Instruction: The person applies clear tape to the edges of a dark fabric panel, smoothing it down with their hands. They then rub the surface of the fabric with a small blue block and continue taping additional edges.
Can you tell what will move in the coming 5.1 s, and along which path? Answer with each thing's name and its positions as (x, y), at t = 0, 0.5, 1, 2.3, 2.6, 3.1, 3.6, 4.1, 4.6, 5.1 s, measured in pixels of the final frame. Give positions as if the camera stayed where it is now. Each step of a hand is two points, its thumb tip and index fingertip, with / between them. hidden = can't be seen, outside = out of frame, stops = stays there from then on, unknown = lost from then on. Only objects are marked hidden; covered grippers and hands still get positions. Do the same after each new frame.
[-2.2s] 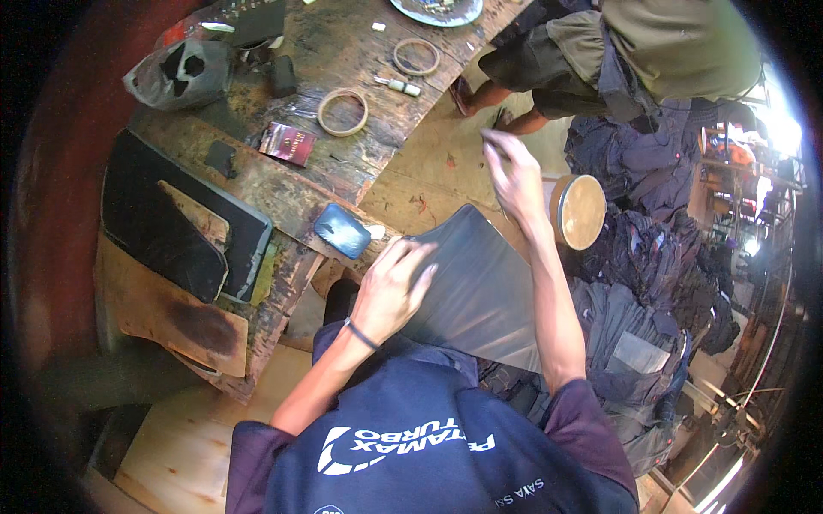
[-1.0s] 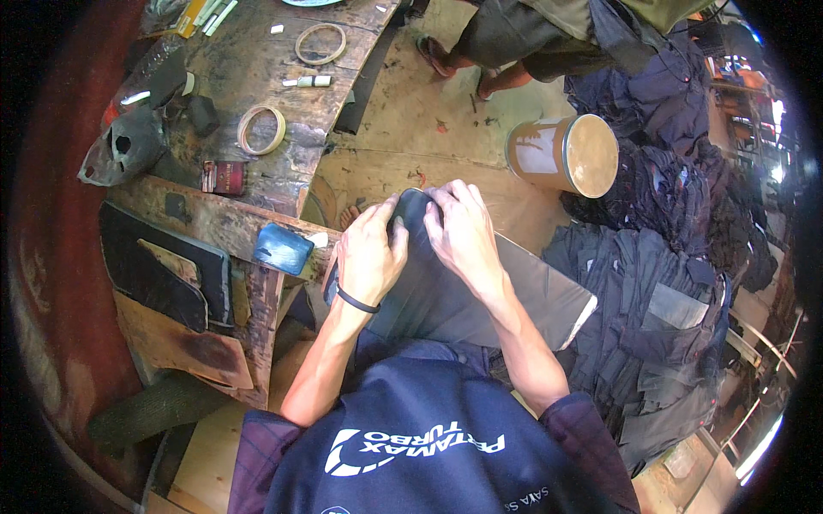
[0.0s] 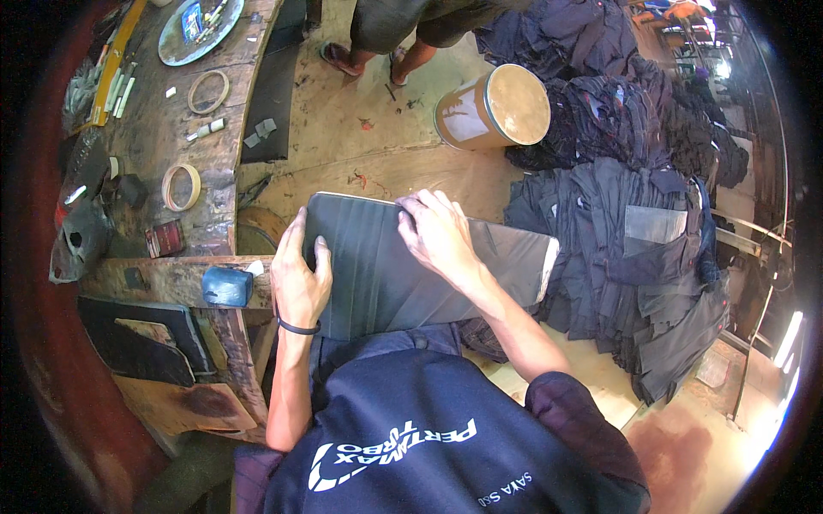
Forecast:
left hand: (317, 240)/(301, 209) (316, 239)/(298, 209) (393, 237)/(385, 192) (446, 251)/(447, 208) (516, 260)/(516, 232) (349, 217)/(334, 193) (340, 249)/(333, 239) (341, 265)/(316, 238) (321, 265)/(300, 238) (300, 273)/(287, 260)
right hand: (403, 220)/(402, 206) (478, 226)/(480, 220) (456, 247)/(485, 213) (520, 249)/(532, 228) (523, 253)/(533, 230) (527, 243)/(534, 222) (337, 201)/(320, 177) (342, 219)/(318, 195) (342, 252)/(318, 219) (329, 253)/(303, 238)

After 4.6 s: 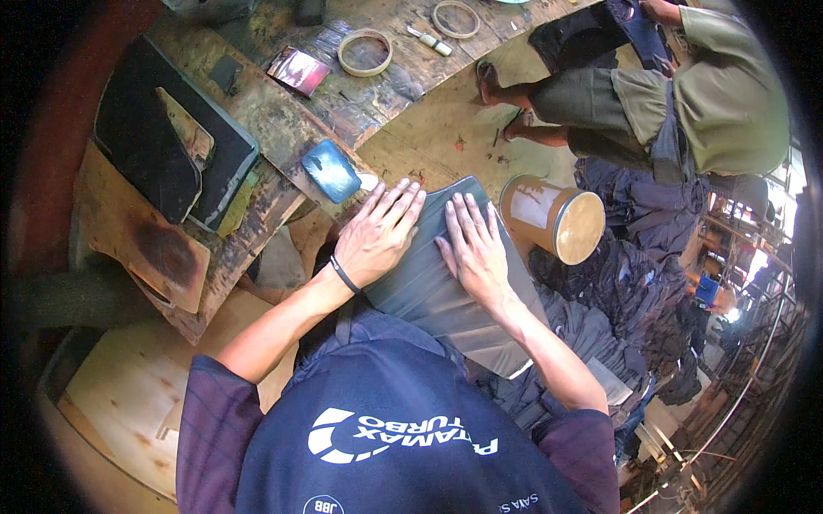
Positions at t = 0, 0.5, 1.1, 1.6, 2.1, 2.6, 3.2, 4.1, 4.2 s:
left hand: (411, 228)/(419, 193) (395, 218)/(396, 200) (398, 220)/(404, 195) (415, 213)/(419, 191) (401, 202)/(409, 184) (387, 208)/(407, 182) (418, 212)/(423, 185) (461, 190)/(442, 179) (461, 190)/(439, 179)
right hand: (435, 233)/(446, 193) (427, 225)/(422, 195) (422, 214)/(419, 191) (445, 210)/(443, 183) (439, 216)/(436, 183) (394, 246)/(398, 205) (473, 190)/(476, 175) (473, 196)/(479, 189) (472, 195)/(480, 190)

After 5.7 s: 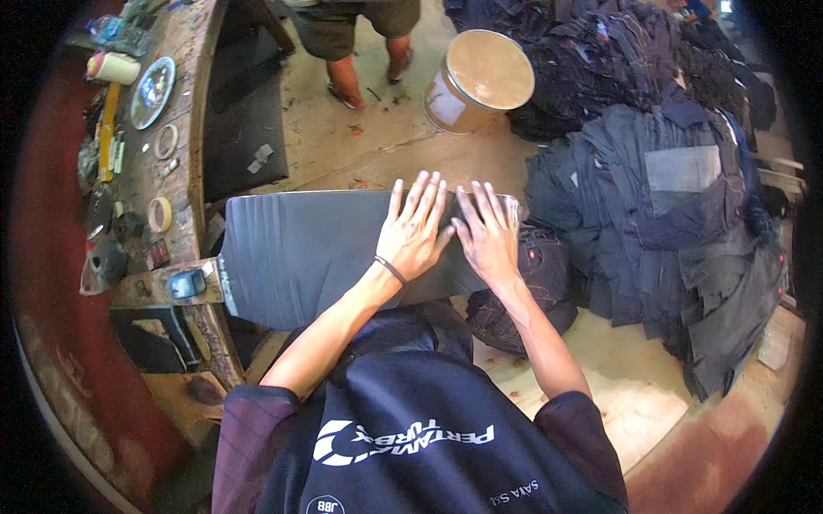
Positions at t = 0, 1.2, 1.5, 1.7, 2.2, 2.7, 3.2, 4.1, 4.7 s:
dark blue jeans with red label: (530, 285) (530, 285) (532, 293) (532, 288) (541, 287) (507, 249) (339, 261) (393, 243) (332, 249)
left hand: (451, 229)/(441, 185) (278, 260)/(248, 234) (250, 185)/(233, 175) (246, 200)/(224, 185) (541, 341)/(552, 299) (496, 283)/(490, 268) (261, 318)/(263, 310) (320, 234)/(326, 238) (265, 222)/(270, 223)
right hand: (458, 225)/(466, 189) (437, 320)/(450, 306) (499, 295)/(512, 289) (508, 283)/(530, 277) (575, 292)/(581, 278) (520, 182)/(520, 185) (343, 163)/(357, 163) (381, 313)/(394, 297) (303, 343)/(332, 352)

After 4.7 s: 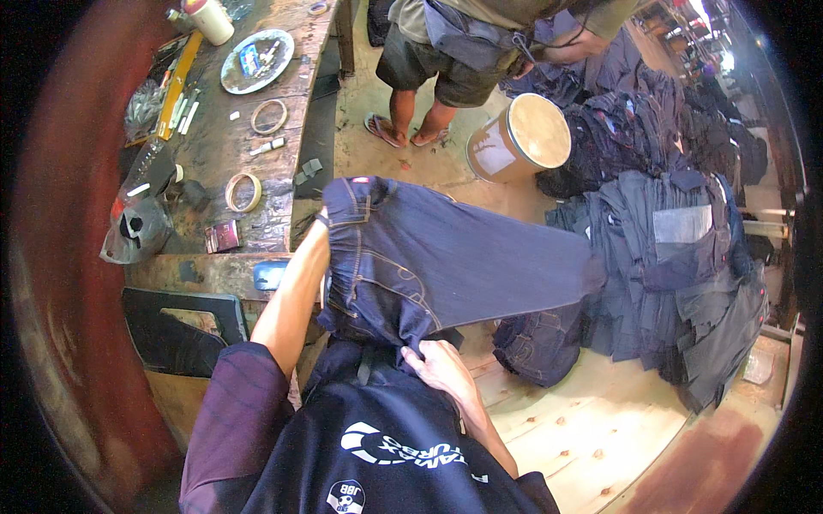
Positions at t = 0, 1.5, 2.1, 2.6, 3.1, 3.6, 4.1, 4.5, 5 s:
small blue block: (273, 274) (273, 274) (273, 274) (246, 313) (393, 260) (395, 244) (397, 231) (388, 244) (390, 202)
dark blue jeans with red label: (444, 263) (422, 267) (411, 267) (410, 267) (434, 268) (432, 261) (441, 262) (451, 269) (450, 275)
left hand: (365, 229)/(368, 232) (337, 225)/(337, 222) (296, 259)/(265, 240) (259, 310)/(238, 293) (374, 278)/(340, 255) (327, 337)/(337, 337) (351, 333)/(365, 329) (363, 328)/(371, 334) (373, 321)/(372, 324)
right hand: (402, 350)/(424, 361) (373, 351)/(400, 363) (431, 230)/(440, 210) (374, 193)/(379, 185) (386, 251)/(373, 235) (389, 258)/(369, 216) (392, 250)/(379, 213) (393, 272)/(374, 233) (383, 276)/(364, 244)

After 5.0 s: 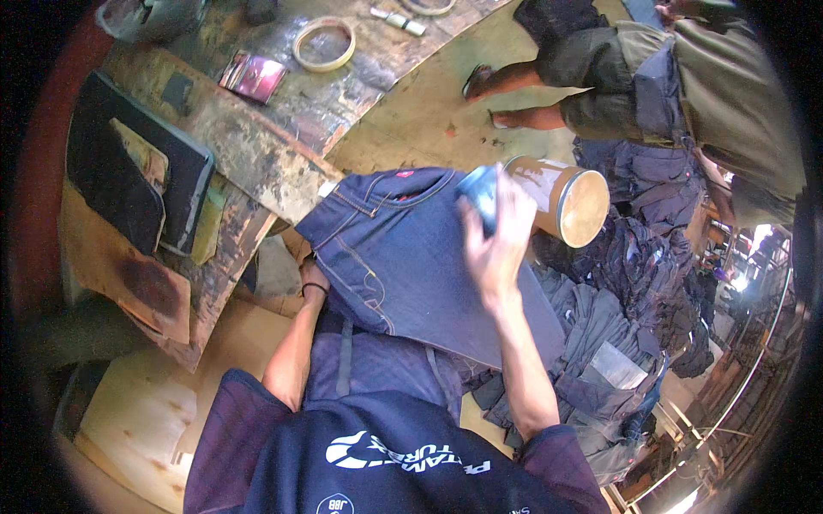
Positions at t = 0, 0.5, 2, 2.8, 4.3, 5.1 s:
small blue block: (480, 197) (382, 285) (436, 292) (424, 258) (466, 316) (494, 339)
dark blue jeans with red label: (424, 263) (424, 268) (402, 246) (430, 256) (416, 262) (412, 270)
left hand: (326, 255)/(322, 255) (321, 254)/(314, 254) (331, 235)/(321, 232) (342, 226)/(332, 219) (533, 261)/(519, 247) (540, 286)/(522, 269)
right hand: (407, 259)/(421, 218) (389, 298)/(398, 260) (418, 304)/(451, 277) (413, 247)/(451, 208) (436, 327)/(478, 310) (467, 344)/(502, 333)

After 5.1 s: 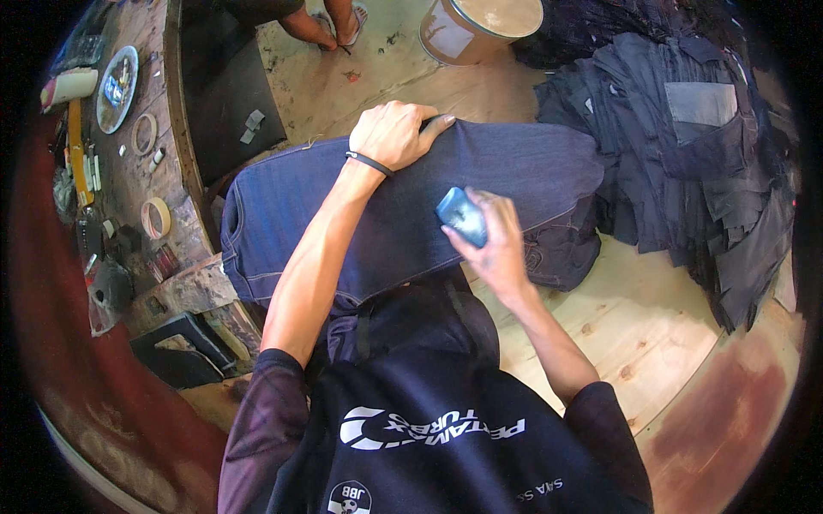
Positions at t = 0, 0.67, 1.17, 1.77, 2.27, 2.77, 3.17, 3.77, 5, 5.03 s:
small blue block: (462, 217) (559, 183) (598, 166) (590, 160) (627, 155) (651, 153) (582, 113) (110, 253) (121, 302) (121, 302)
dark blue jeans with red label: (411, 206) (385, 194) (404, 168) (420, 154) (581, 200) (539, 23) outside stops
thin tape roll: (144, 134) (144, 134) (144, 134) (144, 134) (144, 134) (144, 134) (144, 134) (144, 134) (408, 313) (419, 319)
left hand: (451, 121)/(427, 126) (233, 169)/(224, 194) (264, 203)/(231, 193) (325, 299)/(314, 302) (625, 231)/(620, 219) outside (374, 235)/(324, 216) (300, 312)/(291, 305) (363, 324)/(352, 306) (379, 323)/(372, 306)
right hand: (442, 247)/(463, 205) (529, 162)/(536, 127) (582, 113)/(586, 139) (585, 113)/(585, 135) (639, 254)/(636, 274) (646, 140)/(640, 139) (581, 78)/(565, 74) (150, 212)/(125, 190) (419, 331)/(413, 322) (435, 341)/(430, 332)

